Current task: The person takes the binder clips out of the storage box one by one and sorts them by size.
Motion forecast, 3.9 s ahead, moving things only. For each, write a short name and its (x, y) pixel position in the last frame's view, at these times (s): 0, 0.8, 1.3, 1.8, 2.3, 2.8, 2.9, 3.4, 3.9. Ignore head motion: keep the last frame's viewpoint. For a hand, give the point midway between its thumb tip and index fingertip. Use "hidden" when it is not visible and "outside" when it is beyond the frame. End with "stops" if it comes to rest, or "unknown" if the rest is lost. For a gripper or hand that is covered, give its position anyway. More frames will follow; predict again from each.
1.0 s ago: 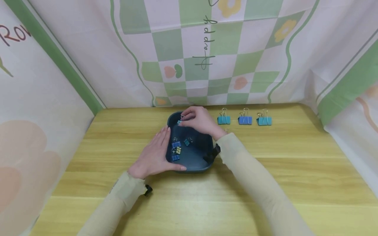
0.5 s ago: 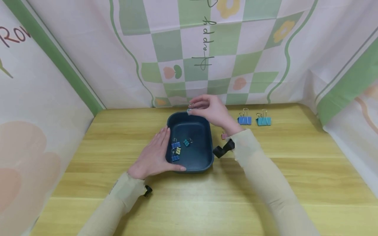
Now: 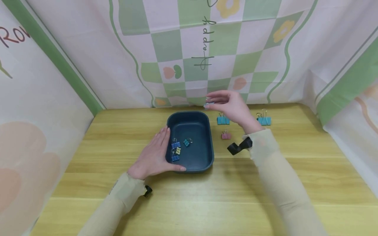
medium teal binder clip: (206, 106) (231, 112) (243, 125) (246, 134) stops
right hand: (214, 101) (239, 107) (250, 121) (254, 128) (257, 130) (258, 119) (256, 116) (239, 110) (215, 115)

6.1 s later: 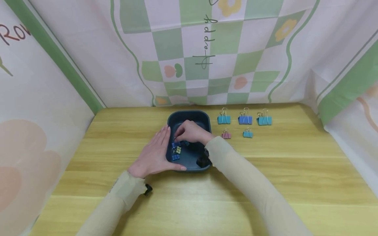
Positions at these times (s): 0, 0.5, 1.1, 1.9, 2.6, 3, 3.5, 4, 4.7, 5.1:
medium blue binder clip: (175, 144) (177, 140) (181, 128) (197, 116) (215, 115) (225, 117) (239, 120) (257, 127) (266, 134) (266, 134)
right hand: (182, 139) (184, 136) (188, 122) (205, 112) (223, 111) (233, 112) (248, 116) (266, 122) (275, 129) (277, 126)

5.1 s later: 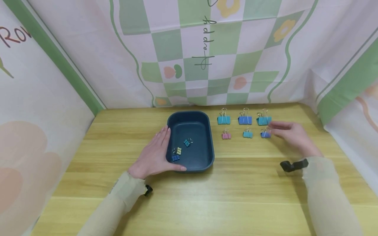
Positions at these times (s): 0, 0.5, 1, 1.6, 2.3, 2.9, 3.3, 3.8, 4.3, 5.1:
small teal binder clip: (187, 143) (187, 143) (187, 143) (187, 143) (187, 143) (187, 143) (185, 145) (182, 147) (181, 146) (187, 131)
right hand: (276, 126) (272, 114) (251, 116) (221, 129) (197, 133) (193, 135) (190, 138) (190, 141) (190, 144) (195, 127)

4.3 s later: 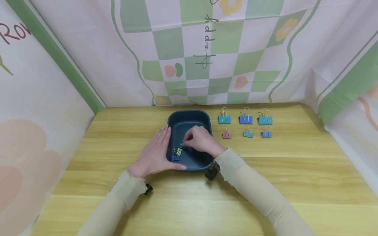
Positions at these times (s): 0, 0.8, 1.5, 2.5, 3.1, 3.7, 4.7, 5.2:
small teal binder clip: (182, 145) (187, 130) (207, 113) (228, 128) (228, 143) (228, 147) stops
right hand: (191, 143) (195, 127) (216, 109) (236, 124) (235, 139) (235, 143) stops

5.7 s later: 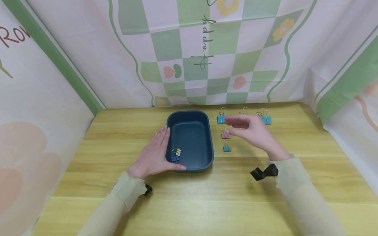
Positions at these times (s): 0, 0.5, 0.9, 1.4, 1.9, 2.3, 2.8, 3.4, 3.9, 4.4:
small yellow binder clip: (178, 152) (178, 152) (178, 152) (178, 152) (178, 153) (179, 155) (176, 148) (184, 134) (201, 124) (226, 116)
right hand: (233, 126) (204, 131) (190, 142) (183, 146) (184, 149) (186, 151) (185, 147) (193, 134) (208, 122) (235, 116)

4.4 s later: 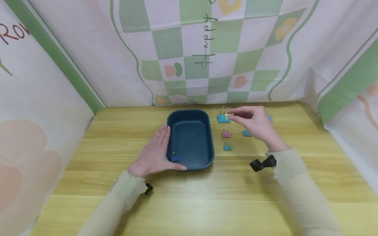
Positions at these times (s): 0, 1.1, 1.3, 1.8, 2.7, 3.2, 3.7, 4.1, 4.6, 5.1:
small yellow binder clip: (227, 115) (249, 147) stops
right hand: (236, 115) (257, 145) (257, 146) (260, 145) (238, 116) (208, 127) (187, 144) (182, 150) (182, 153) (183, 155)

